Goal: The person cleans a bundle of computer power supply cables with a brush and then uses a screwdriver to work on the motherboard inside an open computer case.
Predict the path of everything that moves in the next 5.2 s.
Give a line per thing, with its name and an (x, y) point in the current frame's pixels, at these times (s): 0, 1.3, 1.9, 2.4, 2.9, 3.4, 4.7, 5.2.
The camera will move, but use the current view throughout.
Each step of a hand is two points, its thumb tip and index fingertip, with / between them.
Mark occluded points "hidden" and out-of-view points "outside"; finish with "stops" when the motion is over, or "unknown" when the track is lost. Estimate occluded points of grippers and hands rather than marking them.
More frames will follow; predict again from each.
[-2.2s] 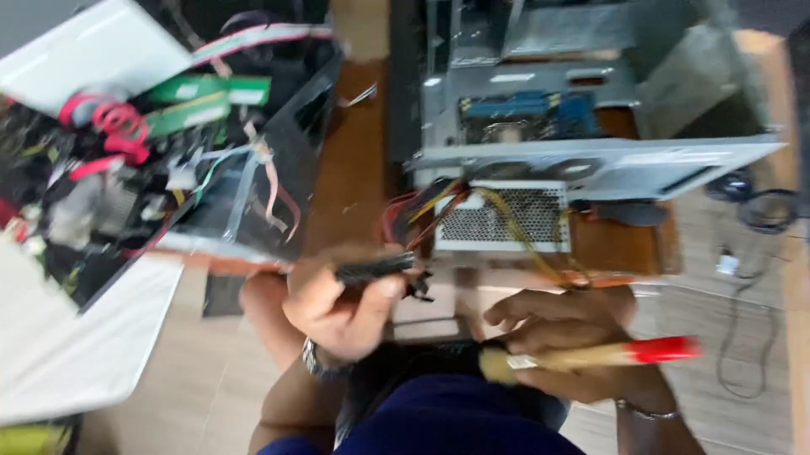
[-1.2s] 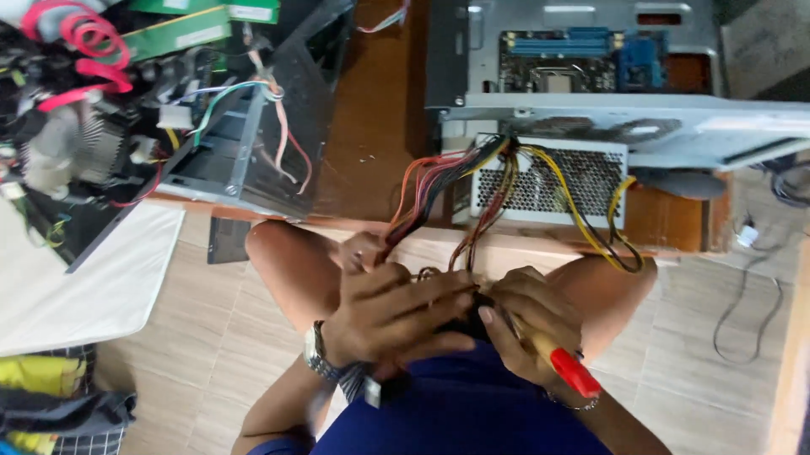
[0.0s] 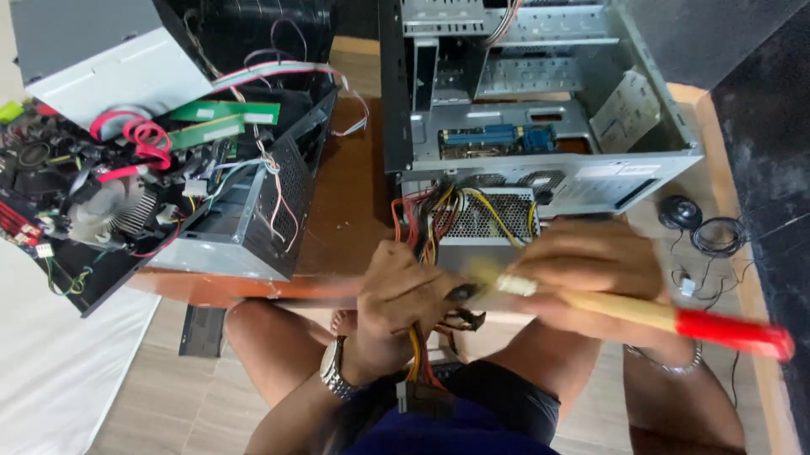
wooden paintbrush with red tip: (620, 308) (502, 323) (547, 310) (573, 337) (561, 349) (638, 331) (641, 345) (624, 368)
bundle of multicoloured power cables: (418, 272) (398, 283) (429, 284) (428, 285) (429, 279) (428, 278) (427, 262) (430, 265)
left hand: (468, 297)/(460, 297) (416, 288)/(401, 278) (492, 354)/(461, 293) (468, 333)/(451, 310) (472, 314)/(469, 303) (453, 311)/(459, 300) (447, 309)/(465, 301) (449, 319)/(469, 300)
right hand: (510, 308)/(524, 280) (476, 355)/(459, 276) (489, 310)/(488, 280) (475, 340)/(487, 291) (471, 323)/(478, 301) (649, 400)/(571, 328) (595, 303)/(602, 294) (538, 349)/(561, 324)

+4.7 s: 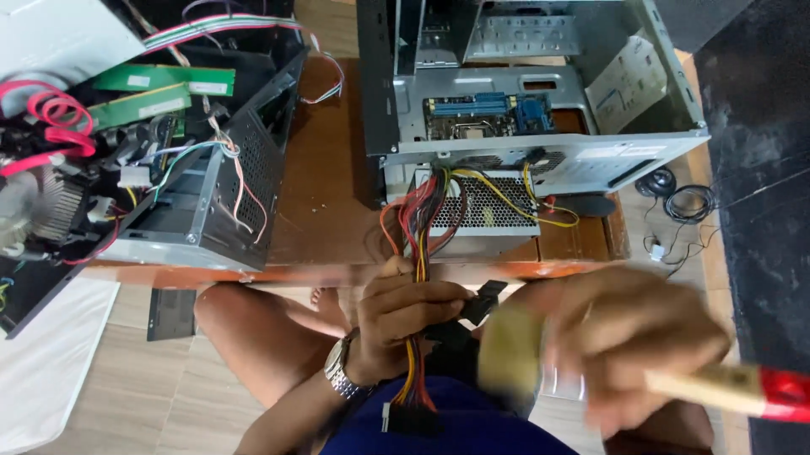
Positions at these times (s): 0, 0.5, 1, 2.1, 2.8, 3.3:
wooden paintbrush with red tip: (664, 379) (648, 410) (664, 399) (559, 314) (571, 318) (581, 327)
bundle of multicoloured power cables: (418, 272) (420, 274) (427, 274) (427, 274) (445, 275) (452, 281)
left hand: (443, 331)/(460, 313) (444, 340)/(465, 310) (464, 322)/(467, 309) (473, 314)/(471, 284) (471, 316)/(492, 300) (507, 366)/(521, 284)
right hand: (610, 324)/(621, 318) (547, 379)/(573, 352) (578, 318)/(578, 327) (491, 309)/(501, 294) (504, 304)/(503, 290) (506, 308)/(509, 305)

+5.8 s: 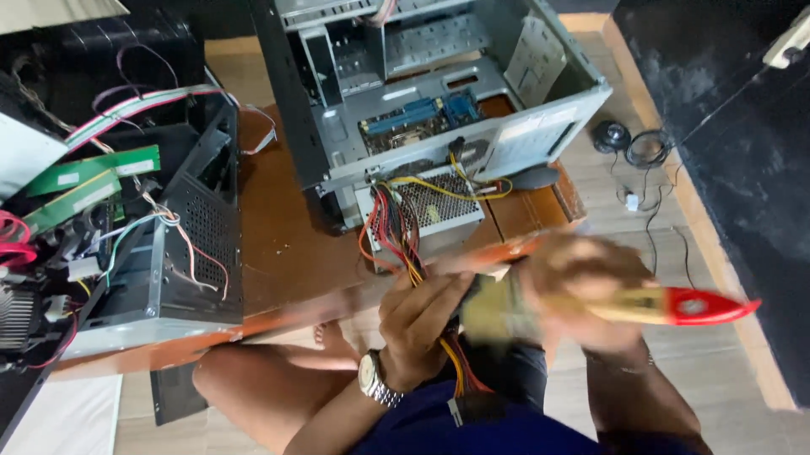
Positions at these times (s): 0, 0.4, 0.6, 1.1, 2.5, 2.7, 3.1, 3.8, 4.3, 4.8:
wooden paintbrush with red tip: (614, 306) (608, 283) (598, 276) (565, 176) (621, 320) (641, 332) (594, 295) (604, 324) (574, 217) (512, 228)
bundle of multicoloured power cables: (414, 272) (410, 273) (410, 273) (408, 274) (425, 275) (425, 275) (420, 271) (426, 263) (377, 290) (342, 303)
left hand: (471, 322)/(462, 275) (455, 327)/(456, 274) (459, 324)/(458, 277) (458, 311)/(445, 283) (476, 309)/(477, 286) (479, 308)/(479, 290) (478, 281)/(481, 279) (483, 296)/(483, 271) (422, 321)/(413, 318) (374, 320)/(360, 314)
right hand: (579, 318)/(562, 298) (541, 266)/(561, 267) (535, 276)/(543, 279) (533, 168)/(528, 174) (582, 294)/(555, 288) (568, 295)/(569, 293) (535, 394)/(535, 359) (675, 355)/(569, 334) (537, 206)/(556, 198) (505, 221)/(505, 194)

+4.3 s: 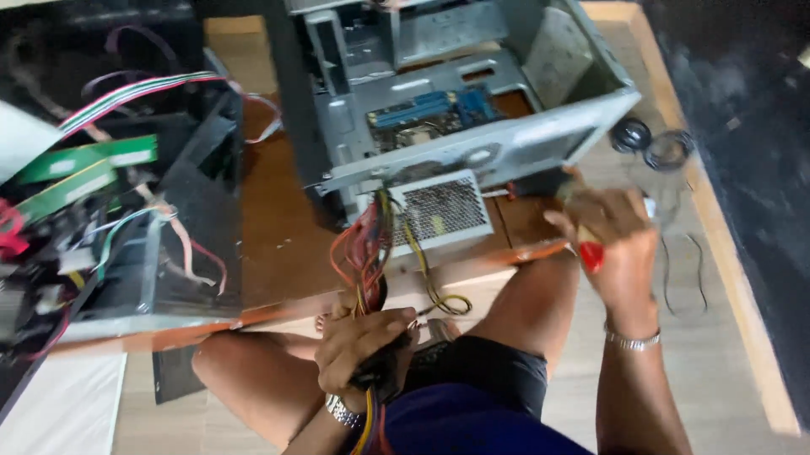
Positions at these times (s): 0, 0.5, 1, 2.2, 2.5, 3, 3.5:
wooden paintbrush with red tip: (585, 230) (519, 233) (512, 240) stops
grey power supply unit: (428, 215) (428, 215) (428, 215) (448, 231) outside outside outside
bundle of multicoloured power cables: (370, 297) (356, 303) (365, 299) (325, 341) (128, 187) outside outside
left hand: (414, 334)/(404, 330) (365, 326)/(351, 320) (377, 317)/(365, 314) (263, 386)/(232, 369) outside outside outside
right hand: (546, 215)/(567, 209) (511, 225)/(514, 197) (470, 274)/(507, 181) (478, 297)/(455, 181) outside outside outside

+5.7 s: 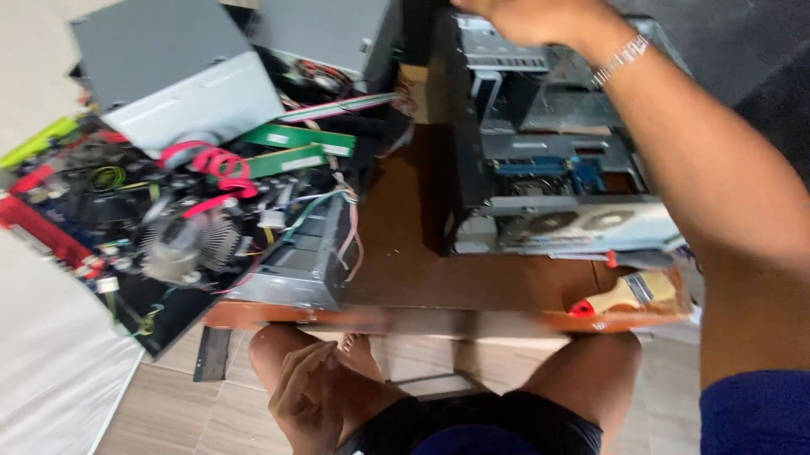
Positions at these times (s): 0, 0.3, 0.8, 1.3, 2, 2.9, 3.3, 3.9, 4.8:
wooden paintbrush with red tip: (626, 294) (626, 294) (626, 294) (626, 294) (616, 302) (539, 330) (438, 312) (391, 241) hidden
black and red screwdriver: (629, 259) (629, 259) (629, 259) (629, 259) (618, 284) (554, 324) (488, 329) (551, 359) (783, 177)
open computer case with blue motherboard: (563, 145) (563, 145) (563, 145) (581, 169) (563, 188) (559, 176) (559, 176) (559, 176) (573, 187)
left hand: (327, 360)/(330, 346) (387, 341)/(386, 330) (565, 238)/(557, 214) (564, 217)/(559, 198) (545, 242)/(540, 224) (547, 362)/(540, 337) (444, 319)/(445, 326) (404, 248)/(389, 269) (557, 267)/(545, 250)
right hand: (468, 13)/outside (605, 317)/(575, 272) (643, 307)/(629, 286) (642, 296)/(630, 289) (630, 304)/(639, 272) (548, 352)/(551, 302) (484, 359)/(485, 304) (556, 366)/(551, 331) outside

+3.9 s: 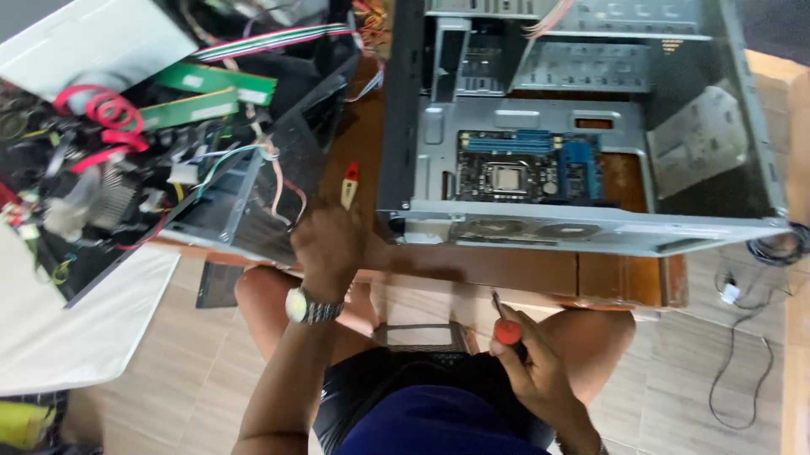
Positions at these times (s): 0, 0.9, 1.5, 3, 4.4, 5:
black and red screwdriver: (509, 332) outside (664, 107) (607, 138) (606, 116) (608, 112)
open computer case with blue motherboard: (563, 133) (553, 148) (565, 148) stops
left hand: (355, 206)/(340, 226) (477, 249)/(467, 227) (543, 237)/(527, 206) (581, 151)/(564, 151) (618, 146)/(600, 116) (618, 140)/(613, 110)
right hand: (495, 344)/(500, 308) outside (691, 90)/(721, 55) (610, 133)/(645, 79) (632, 103)/(656, 61) (638, 99)/(652, 51)

